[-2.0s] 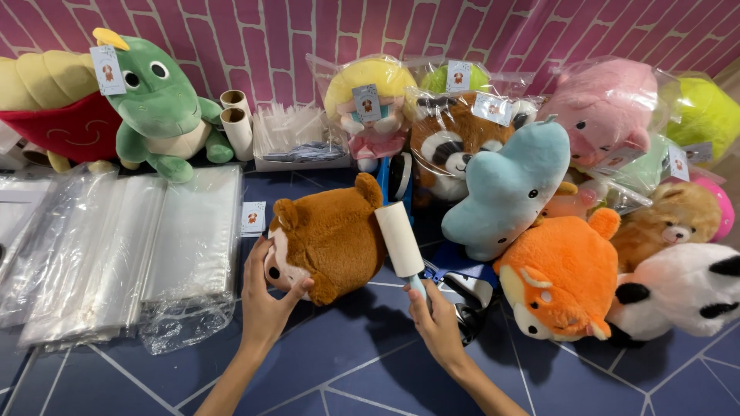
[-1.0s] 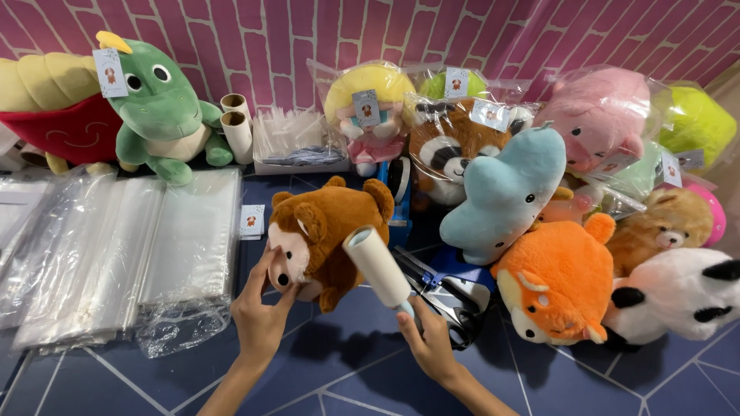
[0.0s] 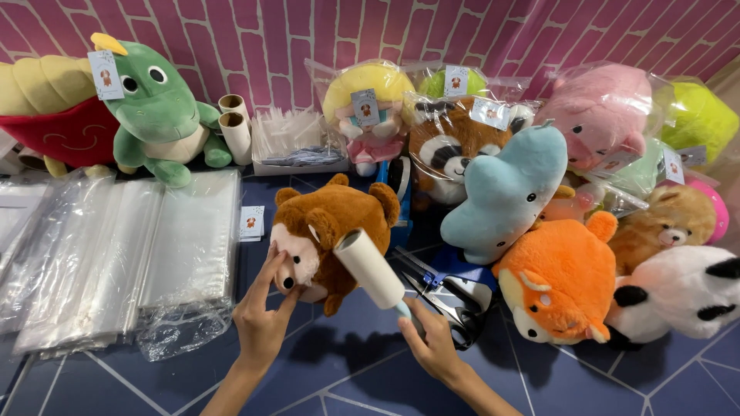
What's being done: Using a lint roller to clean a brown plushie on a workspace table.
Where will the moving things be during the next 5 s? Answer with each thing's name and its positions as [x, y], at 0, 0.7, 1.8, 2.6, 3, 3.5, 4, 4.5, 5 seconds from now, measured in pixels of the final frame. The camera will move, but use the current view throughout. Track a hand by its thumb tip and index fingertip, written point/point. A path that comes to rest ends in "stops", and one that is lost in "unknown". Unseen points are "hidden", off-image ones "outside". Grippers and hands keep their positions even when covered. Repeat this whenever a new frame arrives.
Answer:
white lint roller with light blue handle: [371, 270] [363, 282] [375, 266] [377, 261] [377, 264] [374, 267] [374, 270] [375, 267] [387, 257]
right hand: [401, 318]/[393, 307] [394, 329]/[388, 323] [401, 317]/[391, 307] [401, 312]/[390, 302] [402, 317]/[391, 305] [401, 318]/[395, 309] [402, 319]/[393, 312] [401, 316]/[393, 308] [407, 309]/[396, 299]

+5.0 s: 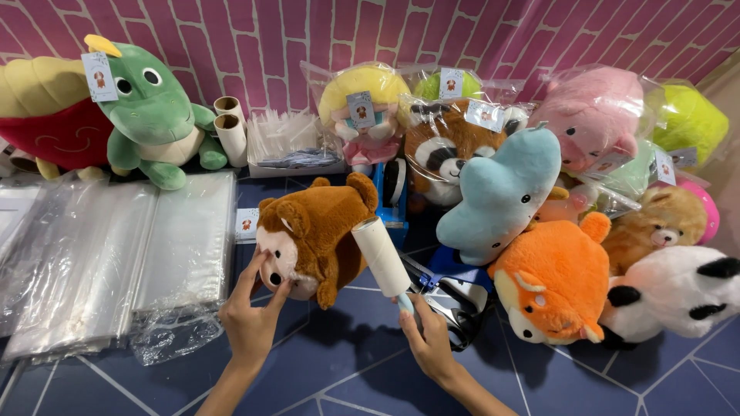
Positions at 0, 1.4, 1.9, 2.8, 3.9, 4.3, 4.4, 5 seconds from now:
white lint roller with light blue handle: [383, 259] [385, 257] [383, 258] [341, 304] [382, 264] [366, 274] [343, 299] [344, 299]
right hand: [403, 310]/[393, 301] [406, 308]/[394, 303] [405, 308]/[394, 300] [384, 339]/[378, 326] [407, 312]/[402, 304] [395, 320]/[388, 310] [386, 335]/[379, 322] [386, 335]/[381, 322]

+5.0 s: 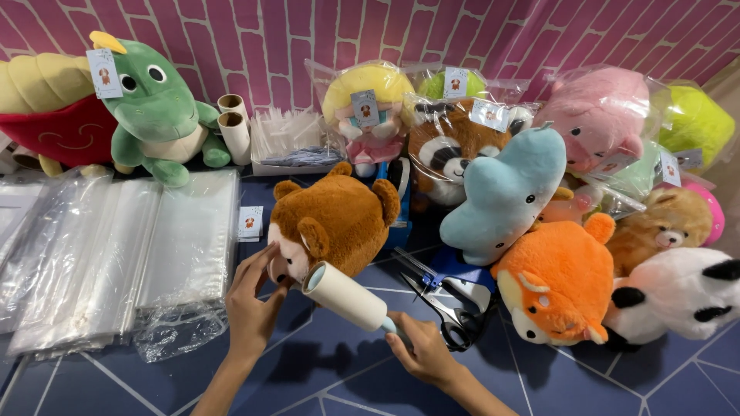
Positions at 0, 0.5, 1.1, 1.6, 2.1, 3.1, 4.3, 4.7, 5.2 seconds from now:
white lint roller with light blue handle: [347, 297] [388, 253] [364, 271] [361, 273] [367, 271] [388, 254] [358, 285] [371, 262] [375, 262]
left hand: [288, 279]/[278, 246] [289, 279]/[278, 246] [289, 277]/[279, 246] [285, 277]/[280, 253] [283, 280]/[280, 257] [274, 270]/[267, 245] [276, 271]/[267, 249] [282, 273]/[272, 249] [284, 276]/[275, 250]
right hand: [388, 334]/[384, 321] [412, 305]/[406, 292] [396, 320]/[392, 305] [396, 322]/[392, 308] [399, 321]/[394, 306] [413, 306]/[407, 294] [396, 324]/[390, 313] [398, 314]/[392, 297] [401, 312]/[393, 300]

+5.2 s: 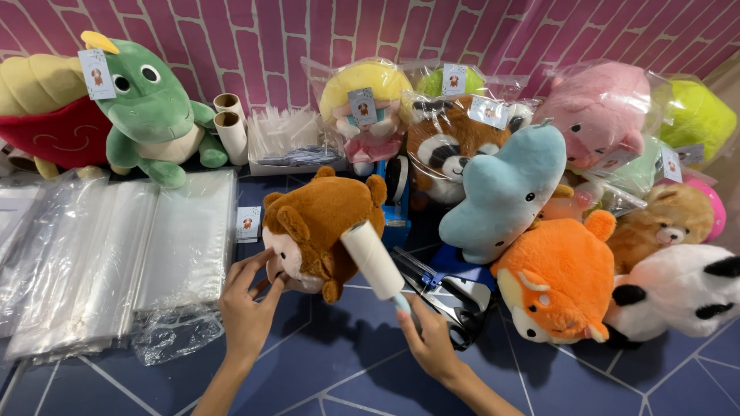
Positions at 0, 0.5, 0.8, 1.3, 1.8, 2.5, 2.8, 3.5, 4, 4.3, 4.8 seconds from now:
brown monkey plushie: [323, 232] [325, 232] [326, 233] [326, 233] [327, 236] [329, 242] [343, 258] [336, 257] [331, 249] stops
white lint roller with light blue handle: [373, 262] [401, 248] [370, 265] [352, 287] [360, 274] [402, 240] [352, 292] [365, 279] [406, 237] [412, 232] [398, 243]
left hand: [281, 277]/[272, 251] [274, 276]/[271, 249] [277, 274]/[272, 249] [275, 276]/[271, 249] [273, 277]/[270, 251] [275, 276]/[277, 264] [278, 284]/[280, 277] [273, 278]/[275, 273] [294, 297]/[277, 261] [314, 305]/[274, 261] [311, 296]/[273, 242]
right hand: [400, 313]/[392, 300] [419, 304]/[410, 293] [399, 314]/[393, 298] [392, 326]/[386, 314] [395, 320]/[390, 303] [420, 296]/[412, 279] [393, 330]/[388, 313] [402, 322]/[396, 305] [423, 292]/[416, 278] [428, 287]/[418, 277] [416, 299]/[409, 286]

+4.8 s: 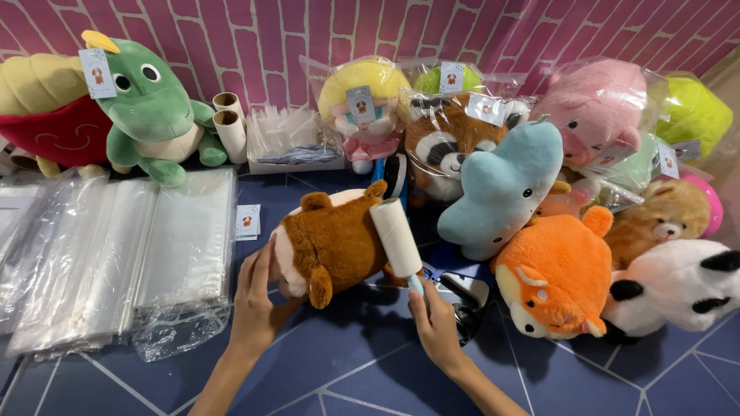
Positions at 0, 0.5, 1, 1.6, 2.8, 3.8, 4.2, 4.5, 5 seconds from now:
white lint roller with light blue handle: [397, 239] [393, 242] [390, 247] [397, 237] [363, 279] [396, 245] [412, 231] stops
left hand: [310, 293]/[272, 239] [308, 294]/[273, 241] [310, 293]/[277, 243] [301, 293]/[286, 249] [298, 282]/[296, 259] [285, 291]/[277, 257] [283, 285]/[271, 250] [284, 287]/[274, 249] [281, 281]/[268, 242]
right hand: [414, 295]/[407, 282] [414, 295]/[405, 290] [411, 299]/[402, 289] [420, 291]/[415, 271] [399, 323]/[395, 302] [419, 301]/[413, 284] [429, 287]/[422, 272] [427, 278]/[417, 268] [426, 285]/[417, 270]

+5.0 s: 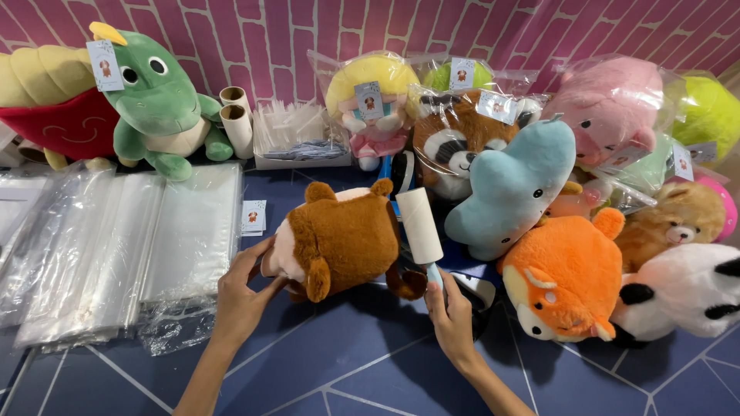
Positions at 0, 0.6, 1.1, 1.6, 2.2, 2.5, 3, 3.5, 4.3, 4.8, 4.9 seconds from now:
white lint roller with light blue handle: [420, 229] [381, 266] [355, 282] [359, 272] [366, 245] [364, 245] [350, 266] [336, 274] [348, 260] [345, 268] [375, 243]
left hand: [287, 278]/[273, 238] [302, 276]/[277, 249] [313, 282]/[280, 259] [316, 286]/[284, 270] stops
right hand: [433, 284]/[423, 269] [407, 322]/[400, 304] [390, 333]/[383, 313] [392, 327]/[386, 306] [395, 310]/[389, 290] [391, 308]/[387, 287] [385, 327]/[379, 304] [375, 329]/[371, 302] [385, 318]/[380, 293] [382, 322]/[380, 295] [399, 305]/[395, 283]

